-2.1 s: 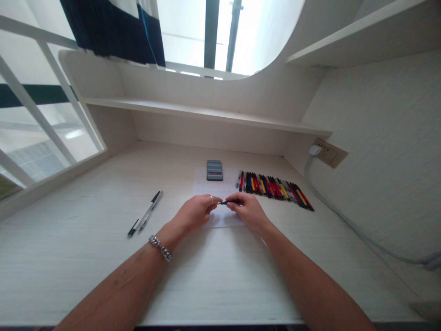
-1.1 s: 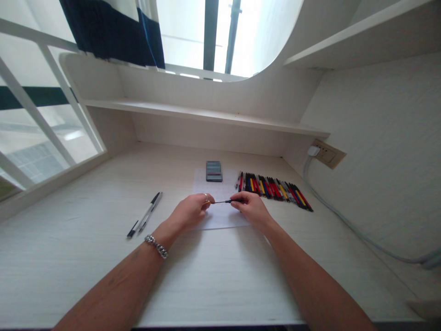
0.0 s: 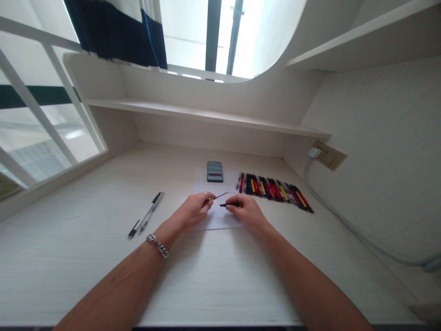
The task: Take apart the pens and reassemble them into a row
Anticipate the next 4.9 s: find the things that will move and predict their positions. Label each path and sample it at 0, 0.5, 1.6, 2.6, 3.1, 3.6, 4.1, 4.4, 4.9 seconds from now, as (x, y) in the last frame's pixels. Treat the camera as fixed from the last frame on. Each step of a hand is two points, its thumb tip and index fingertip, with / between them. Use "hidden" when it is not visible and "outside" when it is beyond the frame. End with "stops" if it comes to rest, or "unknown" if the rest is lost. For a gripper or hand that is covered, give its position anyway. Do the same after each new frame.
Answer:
thin pen ink refill: (220, 195) (225, 199) (223, 194) (228, 198) (223, 192) (222, 192) (229, 198) (225, 193) (221, 191)
left hand: (212, 201)/(217, 199) (220, 213)/(220, 210) (218, 204)/(216, 211) (223, 207)/(222, 210) (219, 202)/(217, 210) (220, 204)/(219, 207) (224, 207)/(225, 212) (222, 204)/(222, 209) (219, 203)/(218, 209)
right hand: (227, 207)/(226, 204) (221, 210)/(223, 208) (226, 204)/(220, 208) (224, 203)/(225, 214) (227, 203)/(222, 208) (225, 203)/(223, 209) (223, 203)/(223, 215) (226, 204)/(224, 213) (226, 206)/(222, 205)

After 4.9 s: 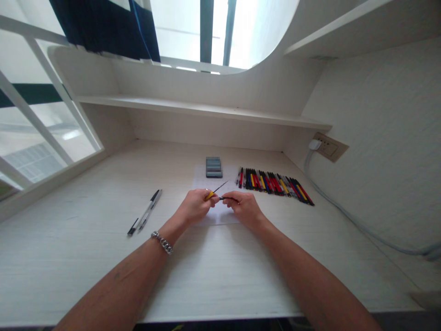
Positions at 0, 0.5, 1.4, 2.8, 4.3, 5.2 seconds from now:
yellow pen barrel: (209, 195) (214, 199) (210, 196) (201, 191) hidden hidden
thin pen ink refill: (220, 187) (229, 191) (222, 188) (206, 180) (202, 180) (211, 189)
black pen cap with clip: (231, 199) (231, 199) (232, 200) (218, 180) stops
black pen grip section: (220, 198) (221, 200) (222, 200) (210, 192) (218, 185) (218, 185)
left hand: (218, 199)/(217, 205) (223, 203)/(224, 203) (218, 201)/(220, 205) (210, 196)/(212, 195) (209, 187)/(212, 194) (209, 195)/(209, 200)
right hand: (226, 201)/(221, 201) (224, 199)/(225, 210) (227, 203)/(222, 203) (223, 180)/(219, 180) (222, 186)/(220, 183) (231, 188)/(227, 188)

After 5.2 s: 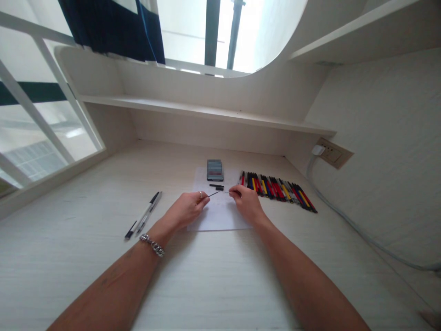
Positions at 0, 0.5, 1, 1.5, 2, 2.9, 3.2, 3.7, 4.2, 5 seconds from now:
yellow pen barrel: hidden hidden hidden hidden (202, 200) (213, 208) (213, 204) (210, 204) (216, 200) (221, 209)
thin pen ink refill: (213, 194) (214, 197) (213, 201) (222, 198) stops
left hand: (210, 199)/(210, 204) (212, 202)/(213, 205) (213, 205)/(214, 206) (203, 199)/(210, 191) (210, 200)/(210, 199) (215, 209)/(217, 209) (209, 204)/(214, 203) (212, 205)/(215, 202) (212, 204)/(215, 199) (210, 197)/(210, 197)
right hand: (232, 192)/(228, 192) (226, 195)/(223, 196) (225, 200)/(220, 201) (236, 197)/(233, 197) (230, 192)/(225, 192) (214, 204)/(212, 207) (219, 205)/(217, 200) (227, 202)/(220, 197) (228, 201)/(225, 199) (242, 191)/(240, 194)

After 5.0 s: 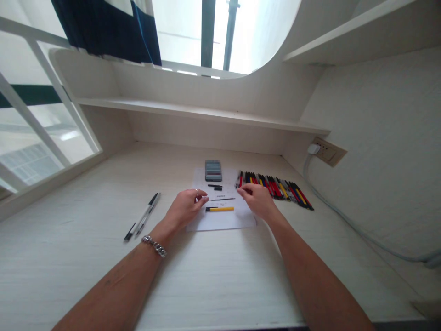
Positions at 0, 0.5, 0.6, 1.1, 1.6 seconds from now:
left hand: (208, 197)/(208, 198) (202, 197)/(204, 188) (202, 196)/(204, 185) (206, 196)/(208, 195) (218, 207)/(222, 205)
right hand: (240, 191)/(238, 194) (244, 189)/(241, 190) (242, 196)/(238, 195) (233, 209)/(230, 205) (227, 202)/(223, 201)

